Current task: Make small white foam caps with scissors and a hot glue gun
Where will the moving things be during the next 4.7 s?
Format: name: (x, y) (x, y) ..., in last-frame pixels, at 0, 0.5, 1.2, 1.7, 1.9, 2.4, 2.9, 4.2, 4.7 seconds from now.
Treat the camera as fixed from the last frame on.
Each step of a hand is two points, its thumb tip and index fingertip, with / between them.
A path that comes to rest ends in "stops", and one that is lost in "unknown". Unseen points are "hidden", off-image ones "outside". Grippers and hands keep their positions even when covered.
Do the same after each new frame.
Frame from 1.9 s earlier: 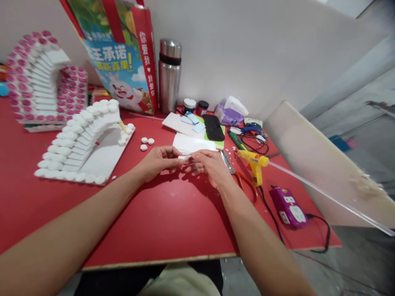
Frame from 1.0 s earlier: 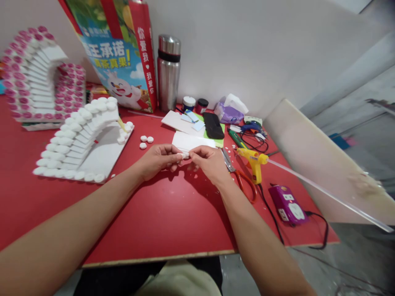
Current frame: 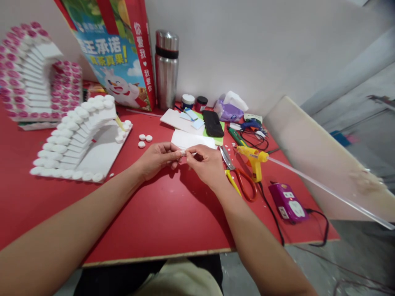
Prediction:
small round white cap: (183, 153) (180, 150) (176, 145) (176, 147) (176, 147) (176, 147) (178, 150) (180, 150) (181, 153)
left hand: (184, 153)/(181, 156) (182, 150)/(178, 151) (178, 144)/(175, 147) (179, 146)/(175, 150) (179, 146)/(175, 149) (182, 150)/(178, 147) (186, 155)/(180, 152) (184, 153)/(183, 149) (186, 157)/(187, 154)
right hand: (188, 153)/(185, 157) (196, 147)/(193, 149) (184, 152)/(175, 138) (183, 155)/(172, 140) (183, 155)/(171, 140) (185, 156)/(174, 142) (190, 153)/(180, 151) (188, 146)/(187, 150) (181, 152)/(187, 157)

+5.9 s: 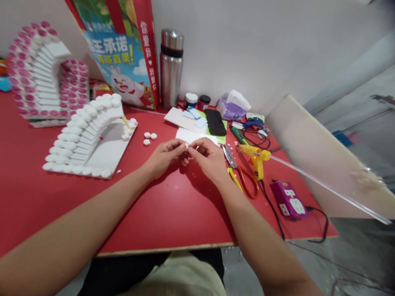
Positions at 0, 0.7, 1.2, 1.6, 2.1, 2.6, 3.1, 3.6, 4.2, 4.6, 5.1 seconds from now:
small round white cap: (187, 146) (187, 150) (190, 152) (191, 150) (190, 153) (191, 154) (196, 157) (198, 157) (188, 147) (190, 148) (189, 151)
scissors with yellow and red handles: (234, 168) (233, 170) (234, 170) (224, 175) (209, 174) (209, 175) (214, 180) (231, 177) (237, 195) (244, 183) (237, 177)
left hand: (188, 147)/(188, 150) (187, 151)/(188, 147) (189, 152)/(190, 148) (192, 153)/(191, 148) (195, 156)/(192, 152) (195, 156)/(192, 154) (200, 161)/(197, 158) (199, 159)/(198, 155) (188, 150)/(187, 146) (188, 151)/(189, 146) (192, 154)/(193, 149)
right hand: (188, 150)/(191, 151) (237, 182)/(239, 174) (237, 181)/(241, 173) (212, 185)/(223, 166) (196, 187)/(209, 165) (197, 185)/(207, 167) (200, 188)/(211, 173) (219, 182)/(228, 175) (233, 202)/(235, 186) (239, 187)/(245, 175) (203, 145)/(205, 160)

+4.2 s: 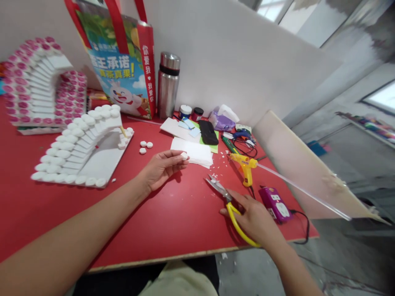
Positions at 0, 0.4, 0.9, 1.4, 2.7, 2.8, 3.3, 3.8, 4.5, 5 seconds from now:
scissors with yellow and red handles: (230, 201) (235, 189) (229, 183) stops
left hand: (184, 158)/(183, 154) (185, 159)/(185, 154) (188, 161)/(189, 156) (187, 162)/(184, 160) (186, 165)/(189, 164) (187, 165)/(189, 163) (185, 157)/(186, 154) (188, 160)/(185, 159) stops
right hand: (226, 207)/(228, 192) (231, 193)/(237, 181) (198, 154)/(200, 167) (185, 157)/(183, 165) (181, 163)/(192, 167) (182, 162)/(191, 167) (190, 157)/(187, 151) (189, 157)/(187, 158) (188, 160)/(185, 163) (188, 160)/(187, 163)

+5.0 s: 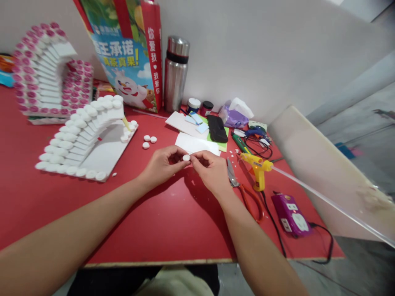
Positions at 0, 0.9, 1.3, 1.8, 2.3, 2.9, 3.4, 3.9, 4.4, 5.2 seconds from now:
scissors with yellow and red handles: (236, 187) (233, 185) (233, 185) (237, 187) (210, 186) (208, 186) (209, 187) (210, 188) (240, 181) (237, 184)
left hand: (191, 161)/(188, 159) (187, 156)/(183, 153) (190, 158)/(186, 154) (193, 164)/(189, 157) (194, 167)/(190, 161) (193, 168)/(190, 161) (193, 168)/(189, 161) (195, 168)/(189, 161) (187, 159)/(190, 156) (196, 170)/(191, 164)
right hand: (192, 157)/(190, 161) (239, 201)/(239, 184) (238, 202)/(238, 188) (225, 197)/(233, 178) (196, 202)/(209, 174) (198, 198)/(207, 177) (198, 196)/(208, 177) (199, 199)/(210, 178) (227, 186)/(240, 178) (214, 165)/(215, 172)

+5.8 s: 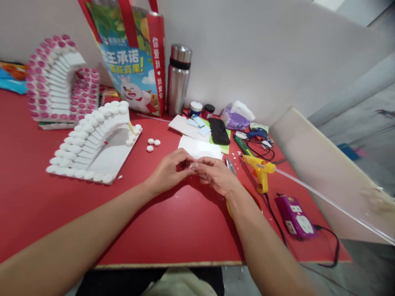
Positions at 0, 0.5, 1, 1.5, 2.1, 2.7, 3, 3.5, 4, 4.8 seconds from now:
small round white cap: (193, 166) (193, 164) (194, 165) (194, 164) (193, 157) (169, 141) (160, 147) hidden hidden hidden
left hand: (197, 169)/(197, 165) (196, 166)/(197, 164) (194, 168)/(199, 166) (194, 166)/(195, 164) (193, 160)/(191, 156) (171, 145)/(169, 142) (160, 148)/(160, 149) (160, 145)/(157, 147) (178, 151)/(177, 154) (177, 148)/(179, 151)
right hand: (192, 165)/(197, 168) (194, 159)/(196, 168) (189, 166)/(197, 170) (195, 157)/(200, 167) (203, 149)/(200, 160) (204, 160)/(204, 152) (204, 160)/(204, 156) (204, 161)/(204, 158) (203, 157)/(203, 155) (202, 155)/(201, 152)

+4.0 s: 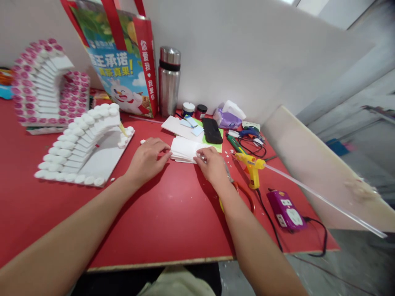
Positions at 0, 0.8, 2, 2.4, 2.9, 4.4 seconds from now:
thin white square sheet: (189, 148) (188, 147) (184, 167) (187, 167) (185, 173) (188, 170)
left hand: (170, 151)/(170, 154) (169, 148)/(171, 151) (176, 153)/(180, 152) (171, 152)/(176, 151) (177, 153)/(181, 154) (177, 160)/(180, 158)
right hand: (196, 156)/(196, 154) (195, 155)/(194, 151) (187, 161)/(183, 159) (193, 158)/(188, 152) (193, 161)/(188, 161) (198, 169)/(191, 169)

